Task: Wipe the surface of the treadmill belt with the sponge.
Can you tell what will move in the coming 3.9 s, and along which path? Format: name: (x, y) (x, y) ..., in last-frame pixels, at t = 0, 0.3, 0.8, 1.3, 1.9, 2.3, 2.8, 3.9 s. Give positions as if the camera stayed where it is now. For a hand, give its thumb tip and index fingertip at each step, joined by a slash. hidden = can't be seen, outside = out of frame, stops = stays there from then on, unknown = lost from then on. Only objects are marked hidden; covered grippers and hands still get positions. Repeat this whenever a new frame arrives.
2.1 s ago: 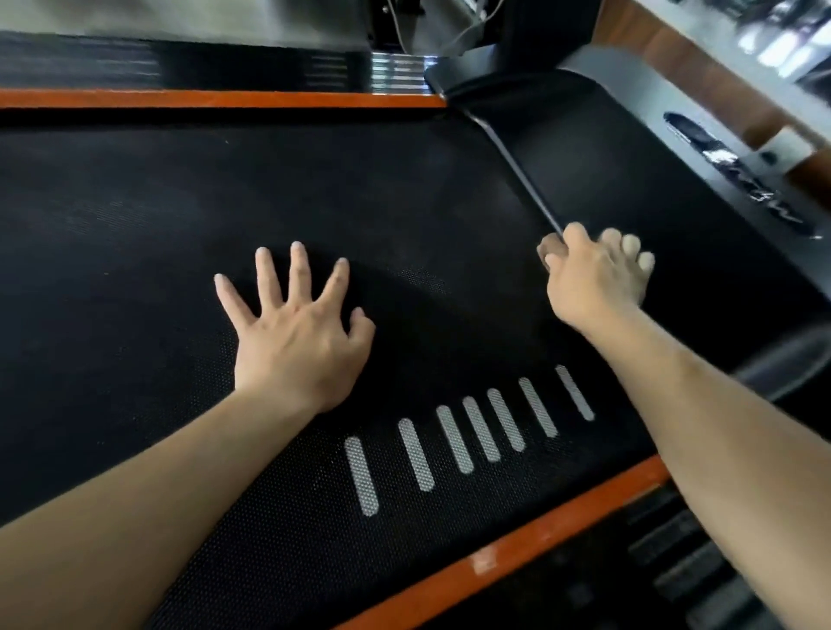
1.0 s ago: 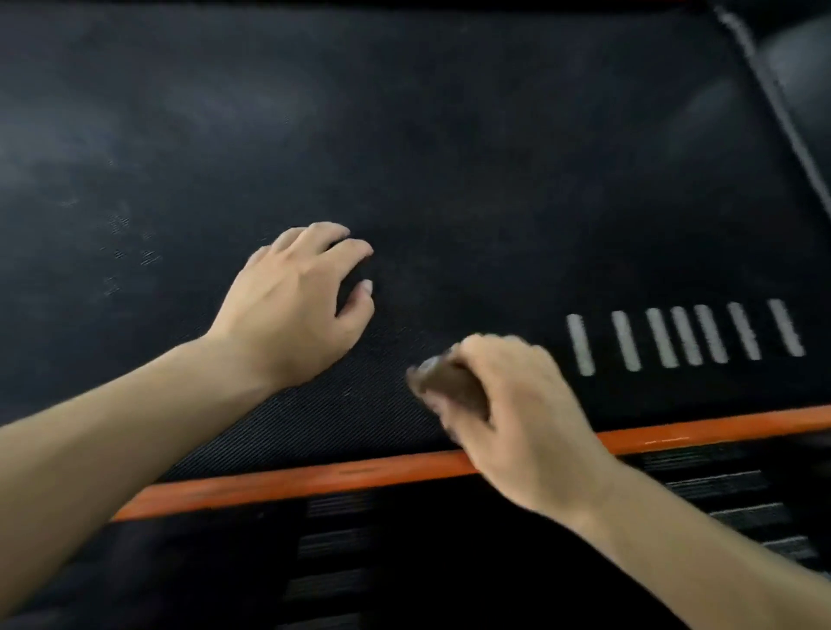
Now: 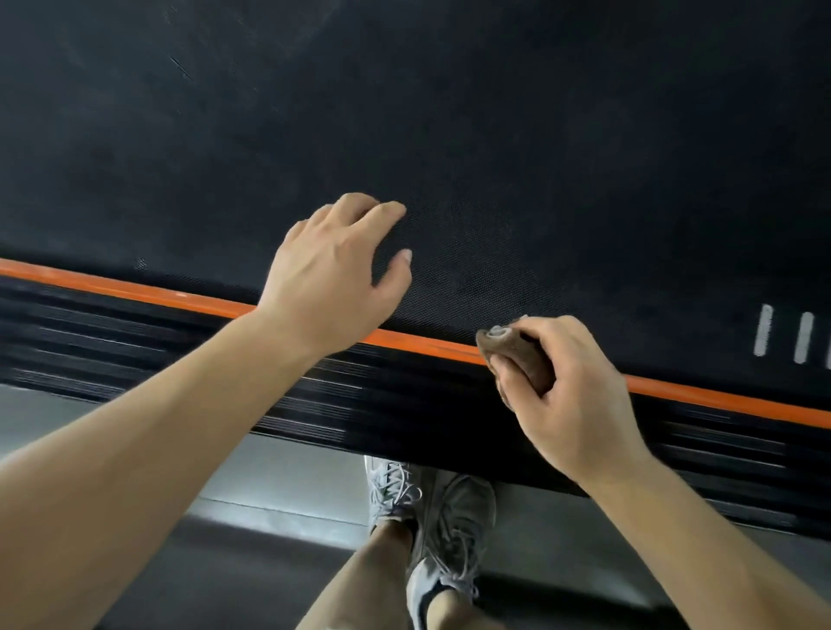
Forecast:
brown cloth-like sponge: (517, 357) (437, 358) (125, 279) outside outside outside outside outside
left hand: (403, 248)/(395, 208) (320, 258)/(315, 215) (35, 192)/(61, 158) outside outside outside outside outside
right hand: (503, 358)/(506, 333) (420, 361)/(438, 318) (97, 283)/(142, 246) outside outside outside outside outside

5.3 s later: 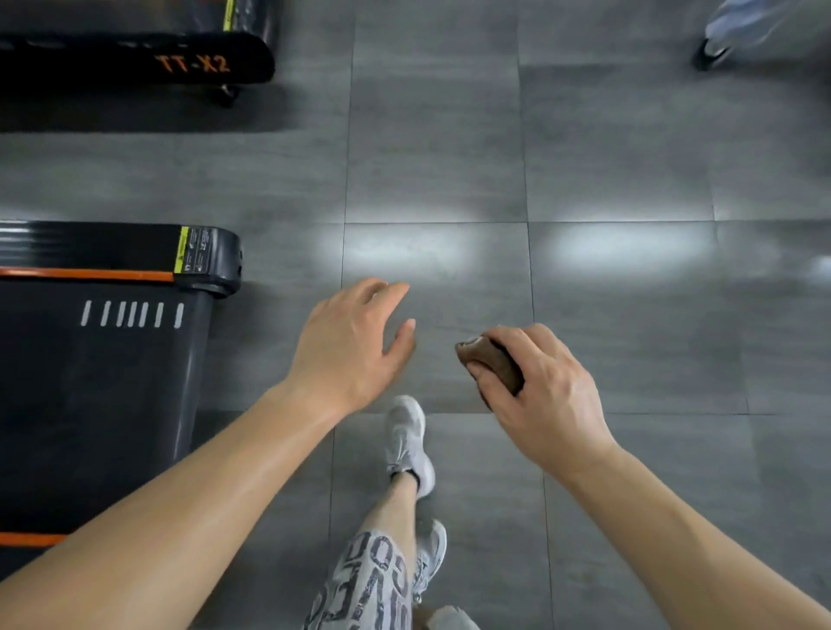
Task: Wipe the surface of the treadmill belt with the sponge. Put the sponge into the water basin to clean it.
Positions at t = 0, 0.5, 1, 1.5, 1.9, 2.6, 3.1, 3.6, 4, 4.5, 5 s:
brown cloth-like sponge: (492, 362) (583, 35) outside outside outside outside outside outside outside outside outside
left hand: (407, 319)/(398, 293) (498, 2)/(477, 13) outside outside outside outside outside outside outside outside outside
right hand: (479, 365)/(484, 343) (571, 32)/(574, 27) outside outside outside outside outside outside outside outside outside

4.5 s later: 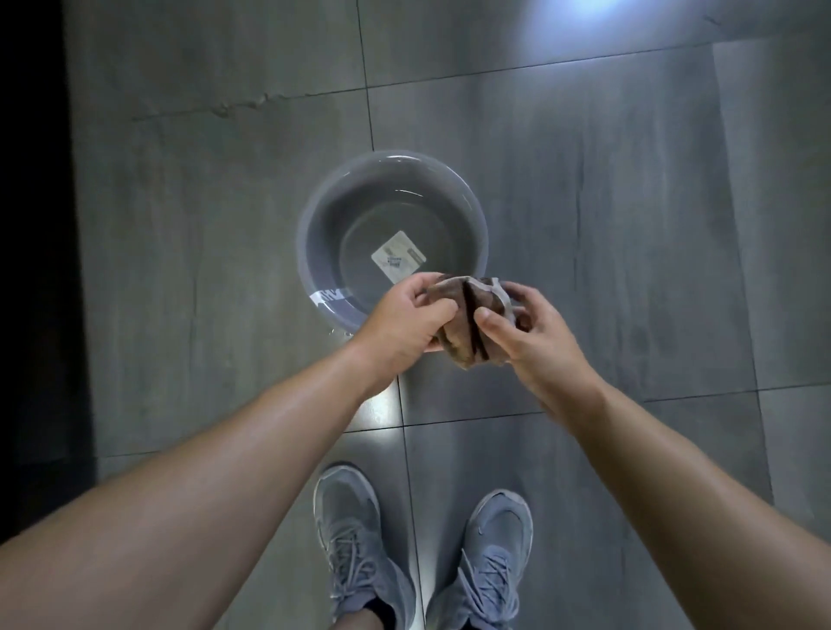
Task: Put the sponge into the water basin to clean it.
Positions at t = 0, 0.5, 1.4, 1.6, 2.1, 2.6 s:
brown cloth-like sponge: (473, 318) (464, 300) (483, 273) (484, 251) (478, 244) (476, 246)
left hand: (449, 308)/(462, 286) (477, 285)/(451, 277) (471, 269)/(463, 261) (475, 245)/(450, 236) (481, 263)/(469, 221) (480, 279)/(460, 220)
right hand: (475, 314)/(491, 287) (484, 286)/(481, 279) (501, 264)/(496, 260) (504, 243)/(498, 240) (506, 237)/(510, 219) (496, 260)/(499, 234)

